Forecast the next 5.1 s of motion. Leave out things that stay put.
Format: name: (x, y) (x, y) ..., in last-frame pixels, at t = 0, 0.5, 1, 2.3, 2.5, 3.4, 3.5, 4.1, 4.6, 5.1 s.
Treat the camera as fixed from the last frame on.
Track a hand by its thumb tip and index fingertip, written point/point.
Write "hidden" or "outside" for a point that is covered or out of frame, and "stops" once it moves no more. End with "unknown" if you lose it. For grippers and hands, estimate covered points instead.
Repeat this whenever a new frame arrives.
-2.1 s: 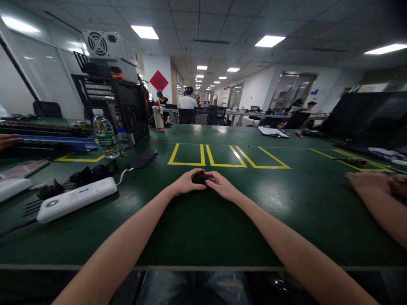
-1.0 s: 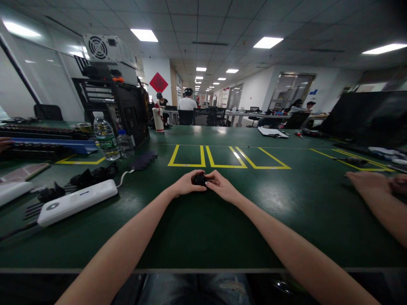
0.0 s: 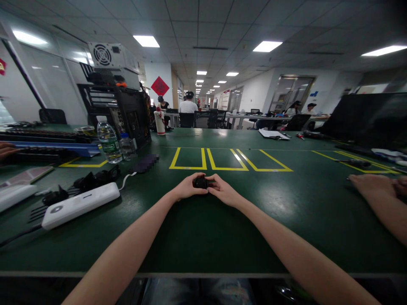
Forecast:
black computer mouse: (200, 183) (200, 182) (200, 183) (202, 183) (203, 183) (191, 196) (170, 207) (61, 242) (136, 204) (202, 182)
left hand: (207, 192)/(206, 174) (206, 192)/(206, 174) (207, 192)/(206, 175) (207, 192)/(207, 175) (207, 192)/(207, 175) (193, 208)/(196, 185) (172, 218)/(176, 192) (63, 249)/(75, 219) (141, 213)/(145, 190) (206, 191)/(206, 172)
right hand: (208, 189)/(205, 181) (208, 188)/(205, 180) (208, 186)/(205, 180) (212, 192)/(210, 181) (212, 195)/(211, 177) (195, 206)/(190, 187) (175, 217)/(172, 195) (65, 252)/(71, 225) (142, 209)/(142, 195) (207, 185)/(204, 176)

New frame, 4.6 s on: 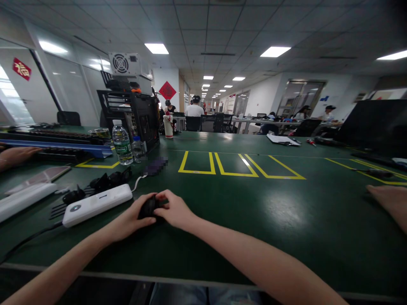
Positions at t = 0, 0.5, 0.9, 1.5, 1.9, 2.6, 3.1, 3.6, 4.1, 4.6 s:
black computer mouse: (149, 208) (213, 188) stops
left hand: (154, 217)/(158, 194) (217, 198)/(217, 178) stops
right hand: (156, 213)/(156, 198) (218, 191)/(215, 182) (220, 188)/(217, 184) stops

